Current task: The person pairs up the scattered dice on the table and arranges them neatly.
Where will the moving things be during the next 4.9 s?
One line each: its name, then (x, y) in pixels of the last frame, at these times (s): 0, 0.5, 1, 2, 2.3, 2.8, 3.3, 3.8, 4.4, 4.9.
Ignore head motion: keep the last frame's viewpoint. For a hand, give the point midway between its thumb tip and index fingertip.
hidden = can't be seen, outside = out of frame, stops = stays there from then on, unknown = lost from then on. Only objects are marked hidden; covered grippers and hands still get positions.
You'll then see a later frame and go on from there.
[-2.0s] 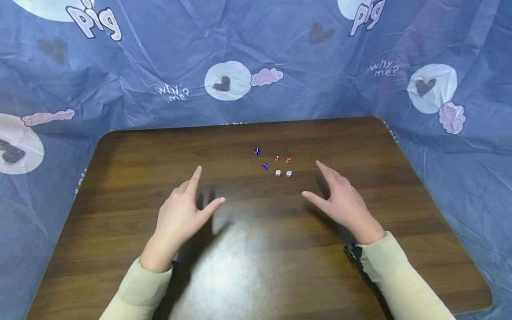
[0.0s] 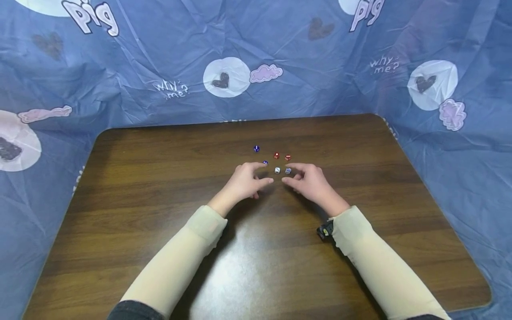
white die: (277, 170) (277, 170) (277, 169) (277, 172) (273, 179) (266, 190) (260, 197) stops
left hand: (267, 171) (274, 169) (275, 170) (275, 174) (272, 181) (265, 192) (258, 198) (256, 199) stops
right hand: (280, 172) (281, 172) (282, 173) (281, 175) (279, 177) (266, 191) (259, 197) stops

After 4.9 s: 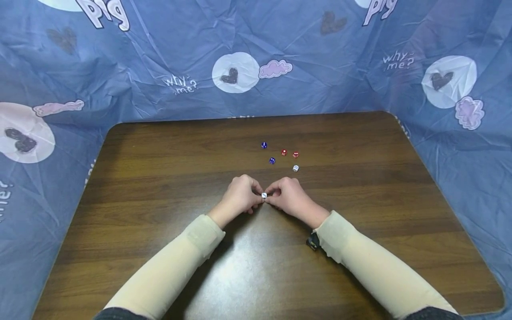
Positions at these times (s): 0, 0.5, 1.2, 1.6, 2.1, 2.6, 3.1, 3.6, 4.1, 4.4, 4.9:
white die: (296, 168) (296, 168) (296, 168) (296, 168) (296, 167) (295, 168) (289, 175) (272, 193) stops
right hand: (262, 196) (262, 195) (275, 177) (290, 167) (290, 169) (289, 170) (284, 177) (268, 194) stops

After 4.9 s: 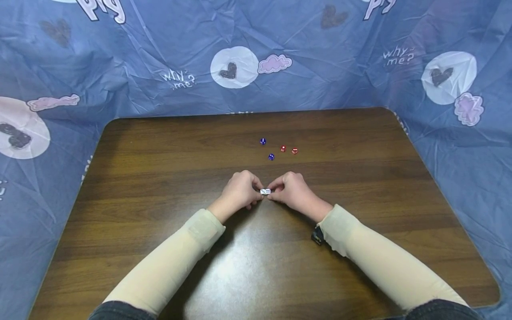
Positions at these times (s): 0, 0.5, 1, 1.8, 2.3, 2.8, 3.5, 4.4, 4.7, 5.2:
blue die: (271, 156) (271, 156) (271, 156) (271, 156) (271, 157) (271, 157) (271, 157) (264, 165) (260, 172) (261, 179)
left hand: (261, 193) (262, 193) (259, 166) (267, 156) (270, 158) (270, 159) (269, 160) (262, 168) (260, 174) (260, 180)

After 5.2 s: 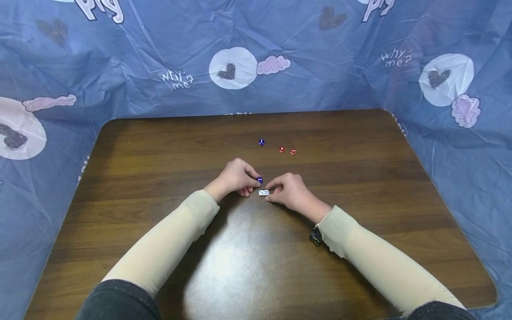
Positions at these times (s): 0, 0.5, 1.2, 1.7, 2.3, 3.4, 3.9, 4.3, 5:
right hand: (262, 193) (262, 193) (262, 193) (263, 193) (273, 169) (258, 144) (257, 145) (258, 145) (260, 149)

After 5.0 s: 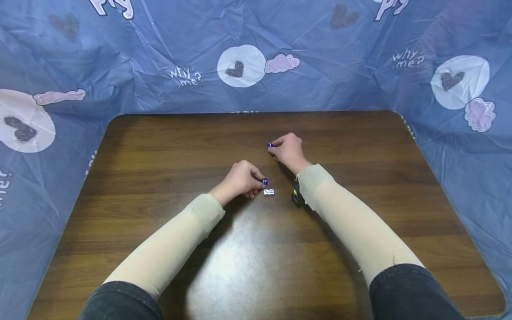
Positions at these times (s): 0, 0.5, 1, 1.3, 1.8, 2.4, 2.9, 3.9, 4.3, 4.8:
blue die: (270, 145) (271, 158) (270, 174) (270, 180) stops
left hand: (263, 183) (264, 184) (264, 184) (264, 183) (264, 184) (264, 184) (264, 184) (263, 183) (261, 177) (265, 164)
right hand: (266, 148) (267, 161) (267, 176) (267, 181) stops

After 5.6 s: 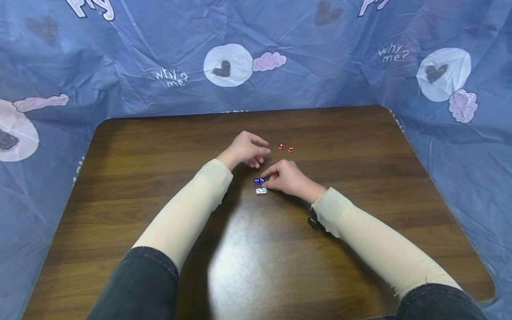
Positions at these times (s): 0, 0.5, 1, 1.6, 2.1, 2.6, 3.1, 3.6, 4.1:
red die: (281, 146) (281, 146) (281, 146) (281, 146) (281, 145) (278, 146) (270, 147) (261, 154) (253, 163)
left hand: (266, 149) (275, 149) (277, 147) (279, 148) (279, 149) (276, 150) (268, 151) (259, 157) (253, 166)

